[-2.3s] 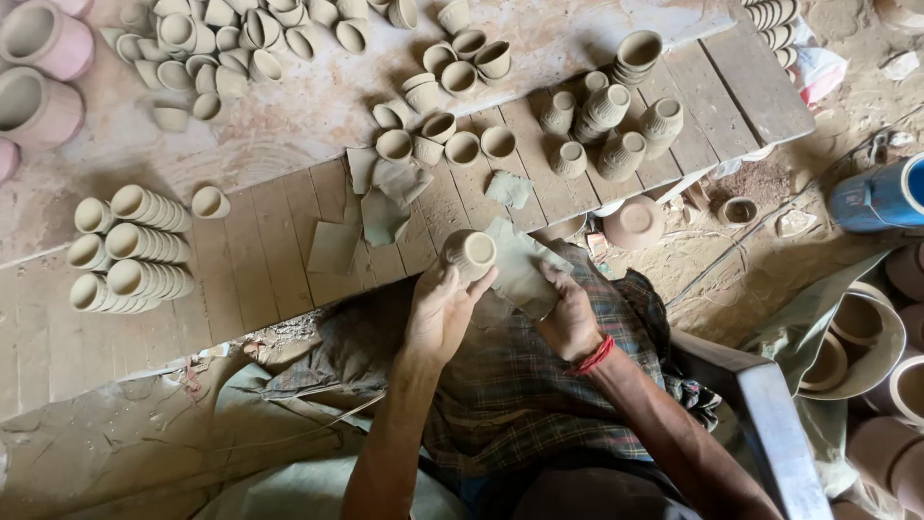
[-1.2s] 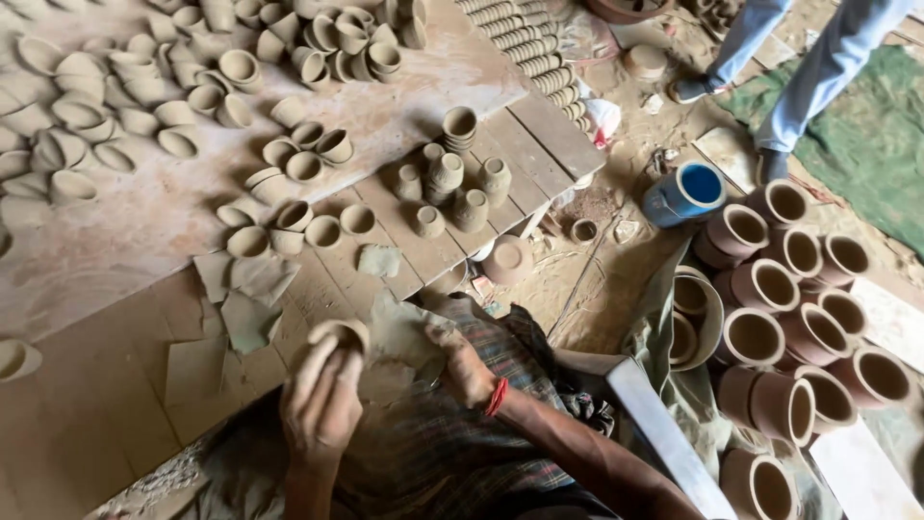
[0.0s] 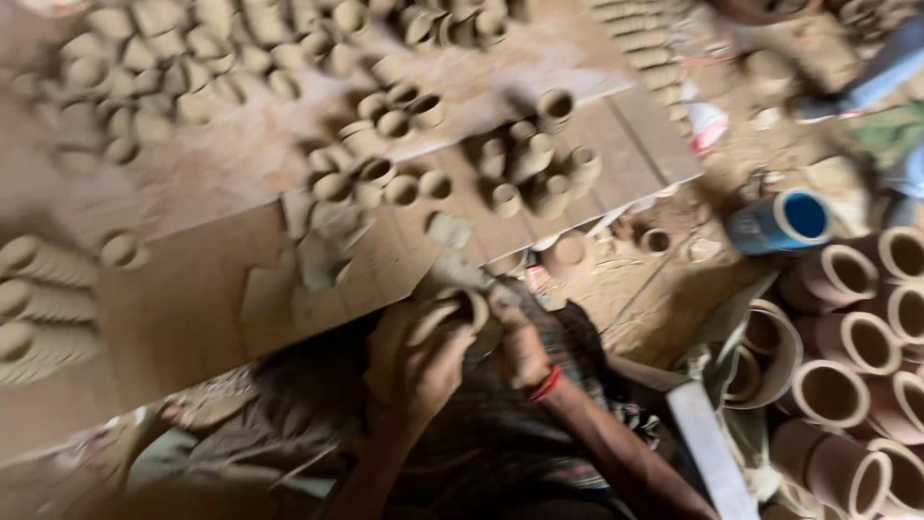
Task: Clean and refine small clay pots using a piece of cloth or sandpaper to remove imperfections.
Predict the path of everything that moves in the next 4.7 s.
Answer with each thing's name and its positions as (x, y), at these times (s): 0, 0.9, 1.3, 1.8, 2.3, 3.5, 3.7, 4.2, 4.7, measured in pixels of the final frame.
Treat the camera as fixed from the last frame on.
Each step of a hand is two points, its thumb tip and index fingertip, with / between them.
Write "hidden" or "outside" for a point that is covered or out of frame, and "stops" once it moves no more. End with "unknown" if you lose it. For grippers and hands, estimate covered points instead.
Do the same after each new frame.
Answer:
small ribbed clay cup: (465, 312) (457, 305) (421, 294) (429, 297) (424, 297) (410, 298) (403, 292) (435, 288) (445, 300)
grey-green sandpaper piece: (462, 280) (445, 279) (462, 272) (429, 289) (455, 283) (416, 287) (416, 273) (436, 255) (425, 286)
left hand: (466, 331)/(466, 323) (459, 318)/(463, 311) (397, 307)/(410, 292) (429, 314)/(434, 301) (410, 307)/(423, 294) (412, 309)/(415, 289) (411, 309)/(420, 297) (441, 312)/(439, 302) (434, 330)/(442, 329)
right hand: (496, 295)/(471, 289) (488, 275)/(457, 275) (490, 281)/(472, 271) (437, 316)/(431, 247) (479, 282)/(451, 256) (432, 327)/(427, 251) (420, 327)/(411, 264) (443, 284)/(426, 273) (469, 275)/(435, 255)

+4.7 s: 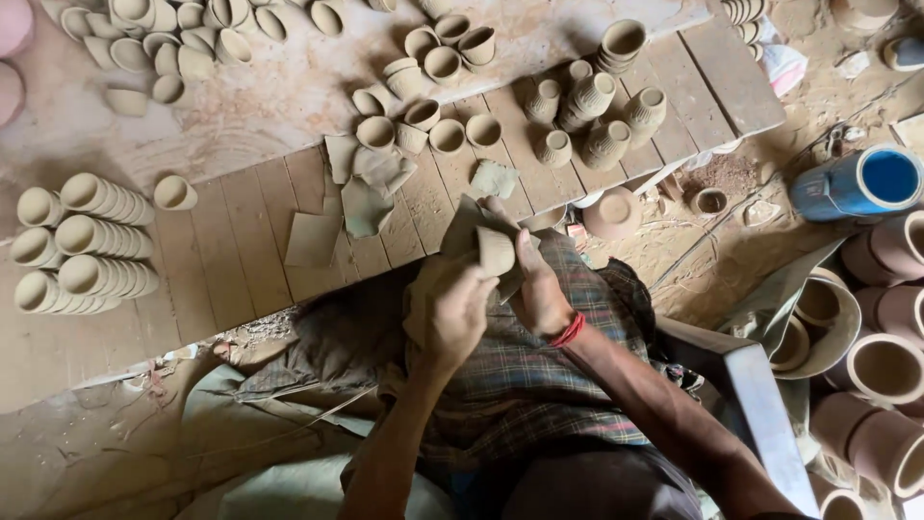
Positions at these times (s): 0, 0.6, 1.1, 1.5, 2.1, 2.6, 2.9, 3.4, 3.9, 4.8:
small ribbed clay cup: (492, 251) (484, 248) (466, 253) (461, 245) (497, 268) (486, 245) (463, 239) (486, 261) (458, 260) (468, 253)
grey-green sandpaper piece: (476, 234) (477, 236) (495, 235) (479, 257) (467, 248) (466, 232) (485, 253) (483, 218) (473, 231) (487, 226)
left hand: (479, 281)/(487, 281) (472, 261)/(475, 264) (439, 256)/(458, 244) (470, 260)/(462, 269) (494, 282)/(486, 285) (480, 268)/(477, 256) (465, 258)/(468, 250) (487, 280)/(489, 285) (461, 264)/(471, 248) (454, 260)/(465, 250)
right hand: (525, 226)/(490, 203) (521, 225)/(482, 217) (538, 231)/(501, 223) (502, 261)/(485, 213) (499, 222)/(462, 216) (522, 226)/(480, 219) (515, 237)/(479, 226) (509, 216)/(498, 183) (473, 284)/(462, 235) (517, 228)/(491, 195)

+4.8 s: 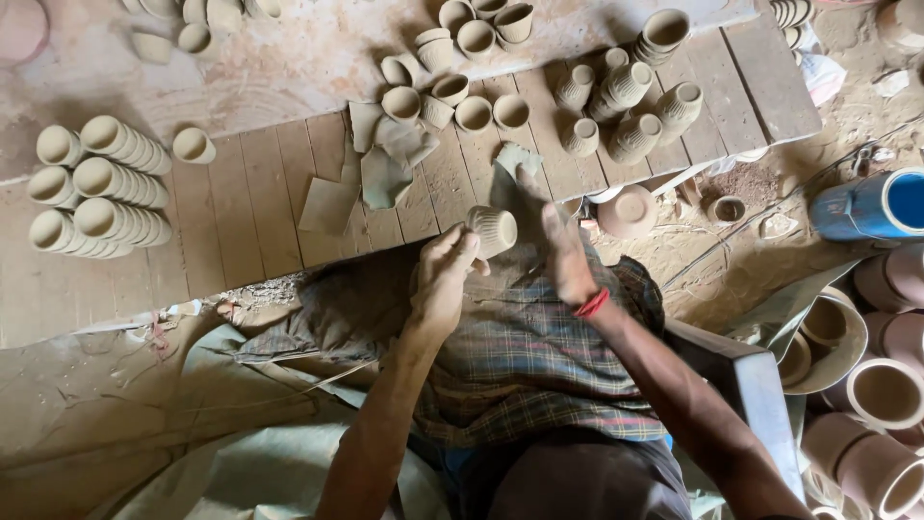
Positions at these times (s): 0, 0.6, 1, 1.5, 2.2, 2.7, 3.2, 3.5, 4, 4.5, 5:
small ribbed clay cup: (492, 231) (499, 231) (485, 227) (486, 233) (481, 233) (485, 241) (485, 234) (476, 224) (487, 229) (463, 219) (470, 221)
grey-green sandpaper piece: (517, 205) (524, 211) (529, 228) (531, 218) (532, 216) (533, 223) (526, 233) (526, 228) (528, 243) (556, 252) (545, 246)
left hand: (477, 237)/(489, 228) (474, 242)/(493, 229) (494, 253)/(490, 236) (489, 253)/(462, 207) (496, 268)/(457, 202) (496, 275)/(469, 215) (490, 272)/(474, 208) (485, 251)/(479, 207) (483, 251)/(492, 213) (456, 237)/(463, 202) (465, 241)/(472, 205)
right hand: (551, 209)/(523, 173) (565, 197)/(526, 198) (558, 232)/(535, 218) (581, 208)/(537, 204) (582, 209)/(543, 201) (580, 210)/(543, 200) (563, 219)/(523, 210) (600, 212)/(533, 193) (571, 223)/(547, 220) (595, 192)/(575, 202) (600, 209)/(568, 193)

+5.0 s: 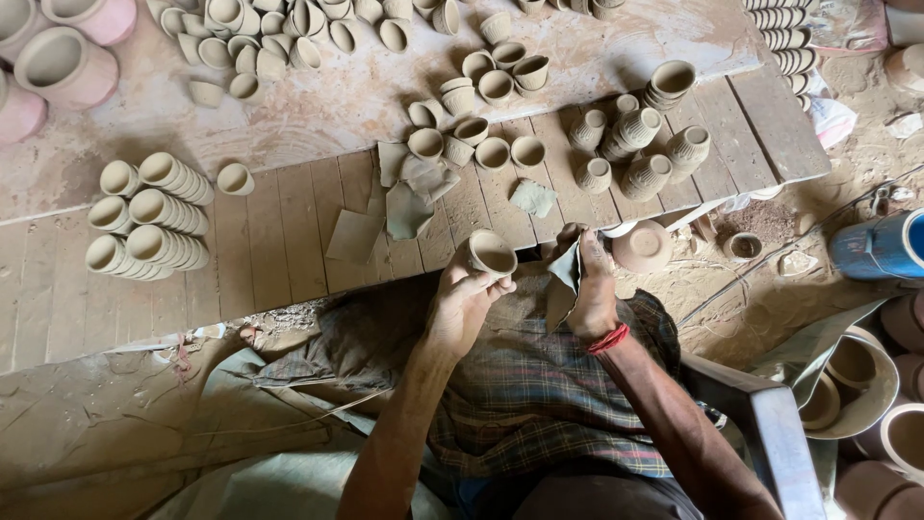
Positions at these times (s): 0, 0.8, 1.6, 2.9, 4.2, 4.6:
small ribbed clay cup: (491, 256) (494, 273) (550, 314) (502, 308) (534, 318) (539, 317)
grey-green sandpaper piece: (563, 282) (570, 299) (567, 320) (537, 319) (561, 325) (562, 322)
left hand: (486, 274)/(493, 241) (456, 258)/(499, 247) (558, 319)/(545, 291) (489, 287)/(499, 283) (526, 283)/(537, 292) (532, 285)/(538, 291)
right hand: (616, 247)/(585, 231) (593, 248)/(571, 255) (544, 280)/(534, 277) (492, 322)/(486, 299) (559, 270)/(524, 281) (562, 267)/(545, 276)

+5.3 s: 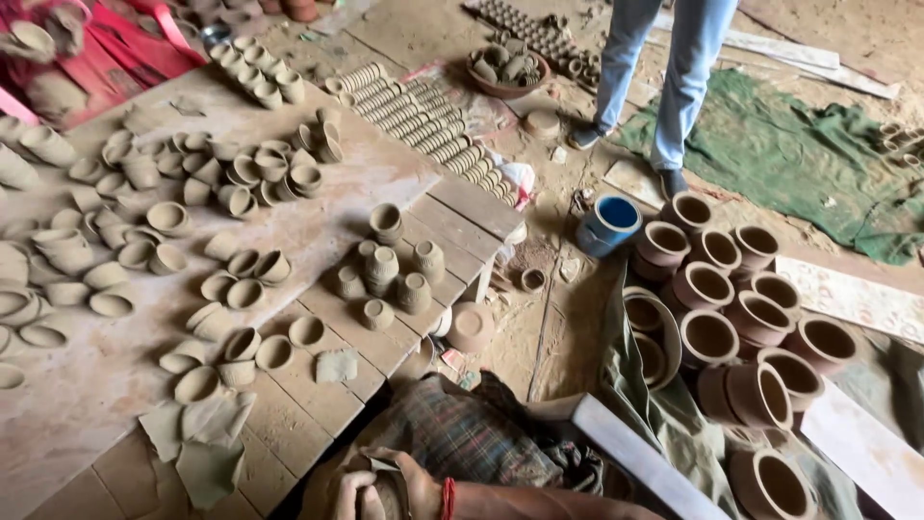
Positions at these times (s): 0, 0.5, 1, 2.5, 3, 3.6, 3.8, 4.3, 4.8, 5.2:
small ribbed clay cup: hidden hidden outside (383, 507) hidden hidden hidden (368, 510) (349, 484) (316, 488)
grey-green sandpaper piece: (390, 474) (394, 486) (400, 500) (398, 484) (385, 491) (368, 501) (369, 503) (364, 465) (349, 466) (347, 471)

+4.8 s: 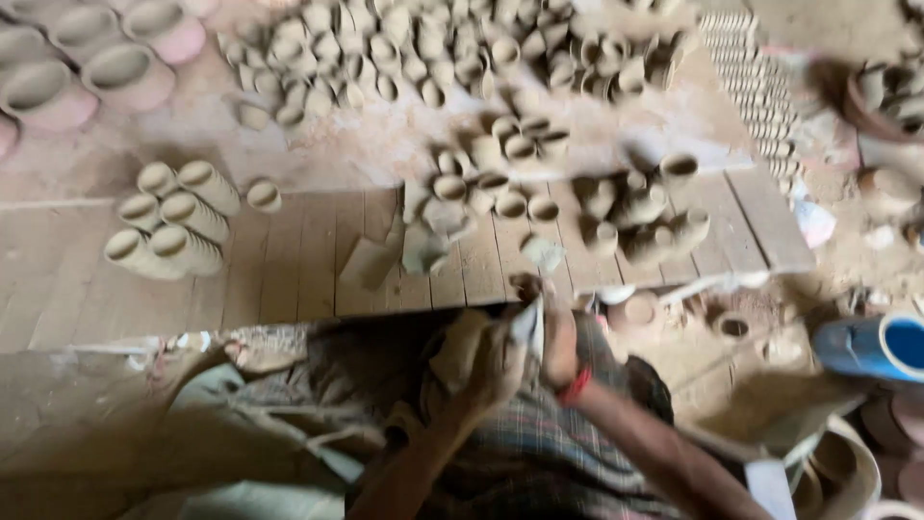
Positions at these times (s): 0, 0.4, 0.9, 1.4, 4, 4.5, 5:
small ribbed clay cup: (513, 341) (494, 323) (510, 343) (529, 368) hidden (533, 353) (507, 342)
grey-green sandpaper piece: (531, 329) (533, 331) (500, 380) (534, 351) (524, 392) (557, 346) (550, 352)
left hand: (530, 316)/(541, 309) (478, 296)/(494, 299) (512, 328)/(523, 312) (528, 349)/(532, 343) unknown
right hand: (548, 288)/(514, 284) (540, 276)/(521, 289) (530, 309)/(502, 295) (516, 297)/(492, 313) (536, 344)/(518, 345) (556, 302)/(522, 304) (564, 293)/(526, 298)

